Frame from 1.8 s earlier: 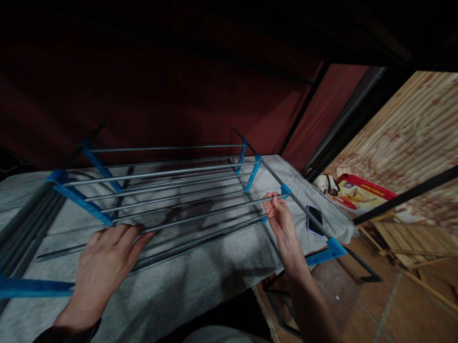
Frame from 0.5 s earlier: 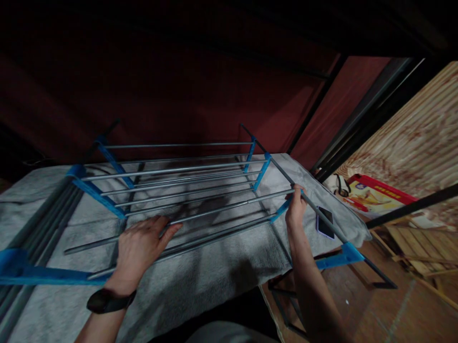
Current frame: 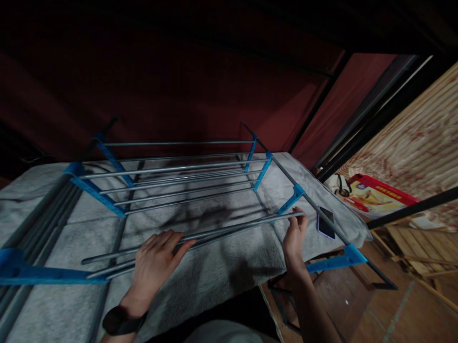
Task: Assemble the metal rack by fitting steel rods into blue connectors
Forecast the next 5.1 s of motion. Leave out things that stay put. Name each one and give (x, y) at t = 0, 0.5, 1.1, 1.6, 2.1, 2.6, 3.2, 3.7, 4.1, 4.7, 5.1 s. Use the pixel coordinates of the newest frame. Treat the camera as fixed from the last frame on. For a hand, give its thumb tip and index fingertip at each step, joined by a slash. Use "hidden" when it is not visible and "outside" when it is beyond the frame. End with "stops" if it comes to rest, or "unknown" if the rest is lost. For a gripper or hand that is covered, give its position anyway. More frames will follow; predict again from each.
gray steel rod: (211, 232) (208, 250) (204, 260) (203, 260) (202, 261) (208, 259) (208, 260) (207, 261) (210, 260) stops
left hand: (192, 243)/(183, 239) (195, 261)/(189, 257) (192, 270)/(193, 268) (193, 270)/(193, 266) (193, 269)/(195, 267) (196, 271)/(201, 266) (193, 272)/(198, 265) (195, 271)/(199, 265) (198, 272)/(201, 266) (194, 273)/(198, 267) (195, 272)/(199, 263)
right hand: (293, 215)/(295, 209) (287, 223)/(284, 220) (275, 228)/(273, 228) (268, 231)/(268, 231) unknown

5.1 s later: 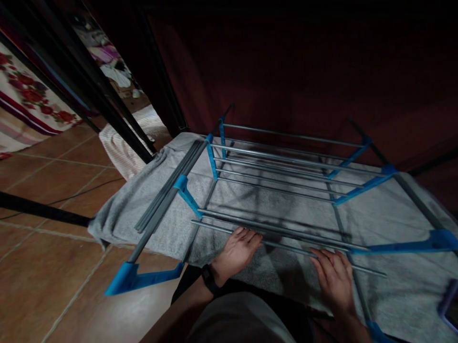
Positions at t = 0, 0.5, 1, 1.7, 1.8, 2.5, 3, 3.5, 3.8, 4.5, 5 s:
gray steel rod: (273, 244) (275, 240) (272, 240) (268, 234) (268, 235) (262, 232) (264, 230) (268, 227) (272, 226) stops
left hand: (260, 247)/(263, 242) (263, 242)/(265, 239) (259, 241)/(262, 237) (258, 240)/(259, 233) (258, 240)/(259, 233) (257, 238)/(259, 232) (261, 237)/(261, 230) (262, 235)/(264, 228) (264, 234)/(265, 226) (267, 233)/(268, 224) (268, 232)/(269, 223)
right hand: (313, 263)/(310, 252) (317, 262)/(318, 255) (316, 258)/(314, 251) (317, 249)/(313, 241) (315, 248)/(312, 242) (314, 244)/(312, 236) (317, 240)/(315, 233) (323, 237)/(320, 229) (328, 236)/(325, 228) (331, 236)/(328, 227) (334, 235)/(332, 226)

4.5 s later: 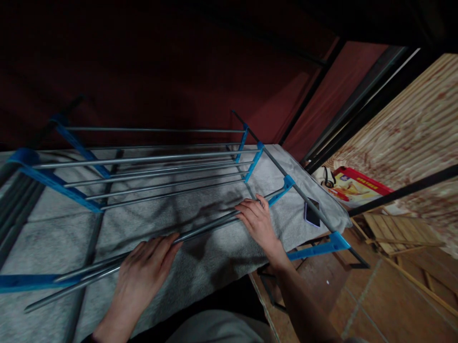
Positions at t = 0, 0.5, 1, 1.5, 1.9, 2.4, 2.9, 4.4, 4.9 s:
gray steel rod: (184, 236) (183, 235) (182, 233) (180, 232) (185, 229) (193, 225) (196, 223) (195, 221) (192, 220)
left hand: (178, 250)/(179, 239) (178, 249)/(179, 237) (178, 247)/(178, 235) (176, 243)/(179, 232) (176, 240)/(177, 231) (176, 239)/(177, 232) (175, 238)/(177, 229) (170, 236)/(170, 226) (102, 234)/(94, 238)

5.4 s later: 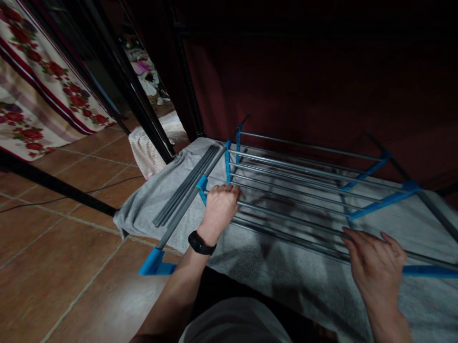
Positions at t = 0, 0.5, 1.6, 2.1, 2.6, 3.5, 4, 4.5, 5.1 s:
left hand: (239, 194)/(236, 197) (240, 193)/(237, 196) (238, 192)/(236, 196) (238, 192)/(236, 195) (236, 193)/(236, 194) (236, 219)/(242, 207) (173, 194)/(177, 183) (205, 198)/(200, 202) (206, 198)/(197, 202)
right hand: (344, 241)/(346, 231) (345, 242)/(345, 230) (346, 242)/(345, 230) (346, 243)/(347, 231) (357, 246)/(358, 238) (350, 244)/(354, 235) (330, 236)/(330, 225) (313, 230)/(312, 219) (312, 228)/(310, 220)

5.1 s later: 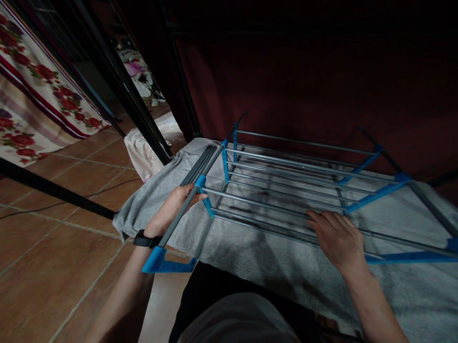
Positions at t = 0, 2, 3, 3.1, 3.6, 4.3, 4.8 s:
left hand: (205, 197)/(196, 201) (229, 245)/(244, 228) (255, 207)/(250, 203) (255, 207)/(248, 203) (256, 207)/(247, 204) (250, 204)/(240, 200) (251, 204)/(238, 203)
right hand: (310, 221)/(307, 214) (338, 229)/(339, 217) (349, 233)/(360, 233) (349, 232)/(359, 233) (351, 232)/(361, 234) (351, 231)/(358, 233) (352, 230)/(357, 233)

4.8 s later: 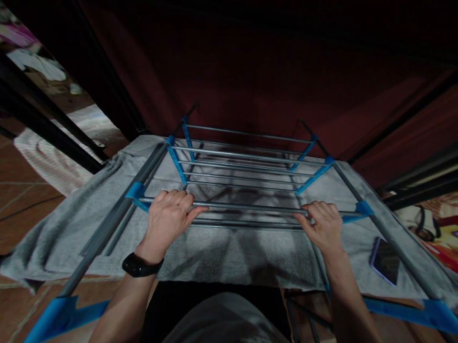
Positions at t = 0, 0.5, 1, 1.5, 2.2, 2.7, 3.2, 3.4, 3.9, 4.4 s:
right hand: (297, 213)/(301, 214) (295, 213)/(302, 214) (294, 213)/(301, 213) (295, 213)/(301, 213) (295, 213)/(301, 213) (303, 209)/(305, 216) stops

